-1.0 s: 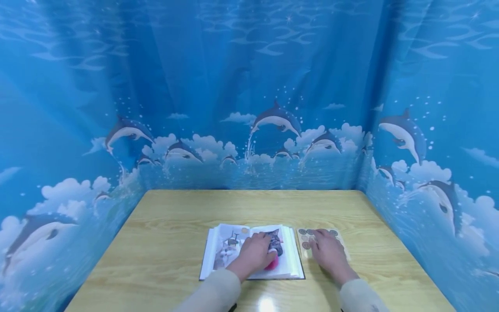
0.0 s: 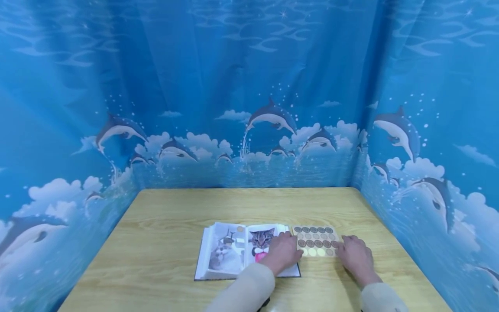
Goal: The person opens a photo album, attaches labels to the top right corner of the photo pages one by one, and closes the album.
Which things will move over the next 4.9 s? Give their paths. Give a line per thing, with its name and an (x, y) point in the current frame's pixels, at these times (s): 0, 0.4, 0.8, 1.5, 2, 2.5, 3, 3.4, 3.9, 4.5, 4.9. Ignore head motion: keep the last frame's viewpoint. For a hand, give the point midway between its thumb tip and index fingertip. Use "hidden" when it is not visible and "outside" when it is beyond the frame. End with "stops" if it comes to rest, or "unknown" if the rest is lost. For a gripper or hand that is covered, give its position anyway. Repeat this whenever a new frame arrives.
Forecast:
sheet of round stickers: (317, 242) (317, 242) (317, 241) (316, 231) (309, 222) (305, 218) (302, 216) (296, 217) (292, 213) (287, 214) (284, 215)
left hand: (297, 248) (296, 255) (296, 258) (297, 237) (289, 223) (285, 220) (291, 220) (298, 225) (297, 225) (295, 228) (295, 230)
right hand: (341, 240) (345, 244) (343, 248) (340, 234) (333, 229) (330, 227) (327, 225) (321, 223) (313, 223) (298, 229) (297, 231)

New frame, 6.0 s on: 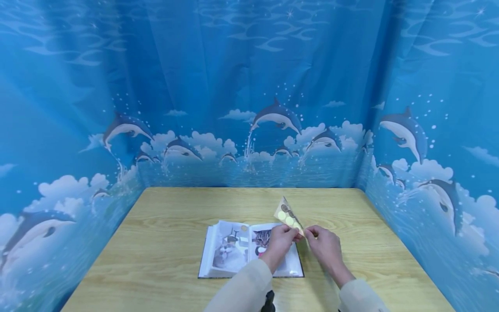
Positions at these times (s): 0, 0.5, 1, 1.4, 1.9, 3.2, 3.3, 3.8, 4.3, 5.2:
sheet of round stickers: (288, 216) (292, 218) (296, 227) (306, 238) (311, 242) (319, 245) stops
round beige sticker label: hidden (309, 230) (318, 227) (319, 227) (316, 228) (301, 230) (300, 230) (288, 228) (281, 226) (278, 224)
left hand: (300, 231) (298, 231) (298, 234) (305, 246) (299, 238) (267, 251) (265, 253) (262, 259) stops
right hand: (305, 232) (309, 230) (318, 227) (318, 227) (317, 229) (304, 230) (303, 230) (291, 227) (282, 224) (279, 223)

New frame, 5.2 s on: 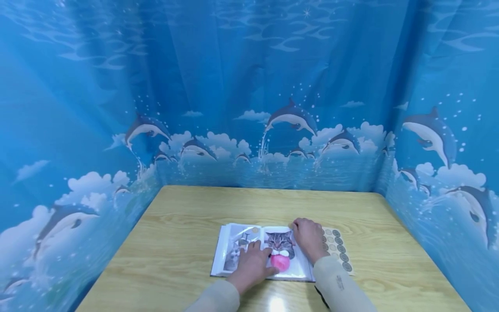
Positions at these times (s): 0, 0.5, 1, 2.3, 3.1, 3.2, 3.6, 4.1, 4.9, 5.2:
right hand: (292, 226) (286, 231) (286, 235) (283, 238) stops

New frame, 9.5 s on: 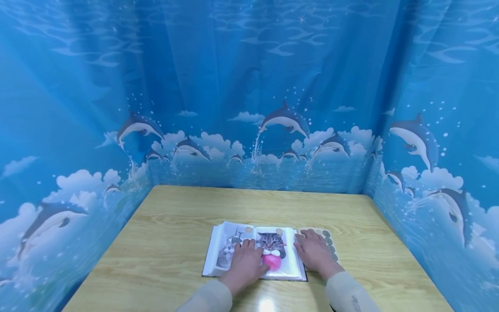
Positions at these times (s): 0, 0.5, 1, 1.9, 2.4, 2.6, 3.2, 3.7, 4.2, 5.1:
round beige sticker label: (279, 231) (279, 231) (279, 231) (278, 227) (274, 222) hidden hidden hidden hidden hidden
left hand: (265, 260) (274, 264) (275, 265) (273, 264) (268, 258) (266, 255) (249, 249) (235, 250) (223, 257) (216, 267)

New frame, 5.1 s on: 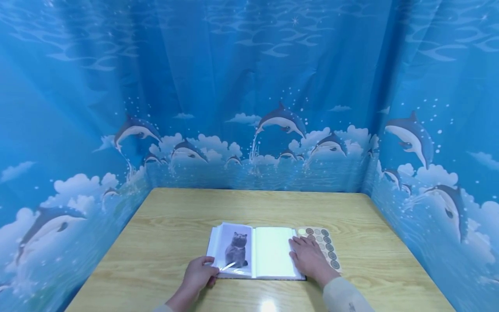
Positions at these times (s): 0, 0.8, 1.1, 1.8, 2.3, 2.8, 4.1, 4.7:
sheet of round stickers: (324, 247) (324, 247) (324, 247) (324, 247) (324, 247) (324, 247) (324, 247) (312, 248)
left hand: (215, 268) (213, 259) (216, 257) (247, 244) (270, 244) (290, 248) (300, 256) (301, 258)
right hand: (290, 247) (290, 246) (293, 245) (308, 239) (325, 243) (331, 244) (333, 248) (331, 249)

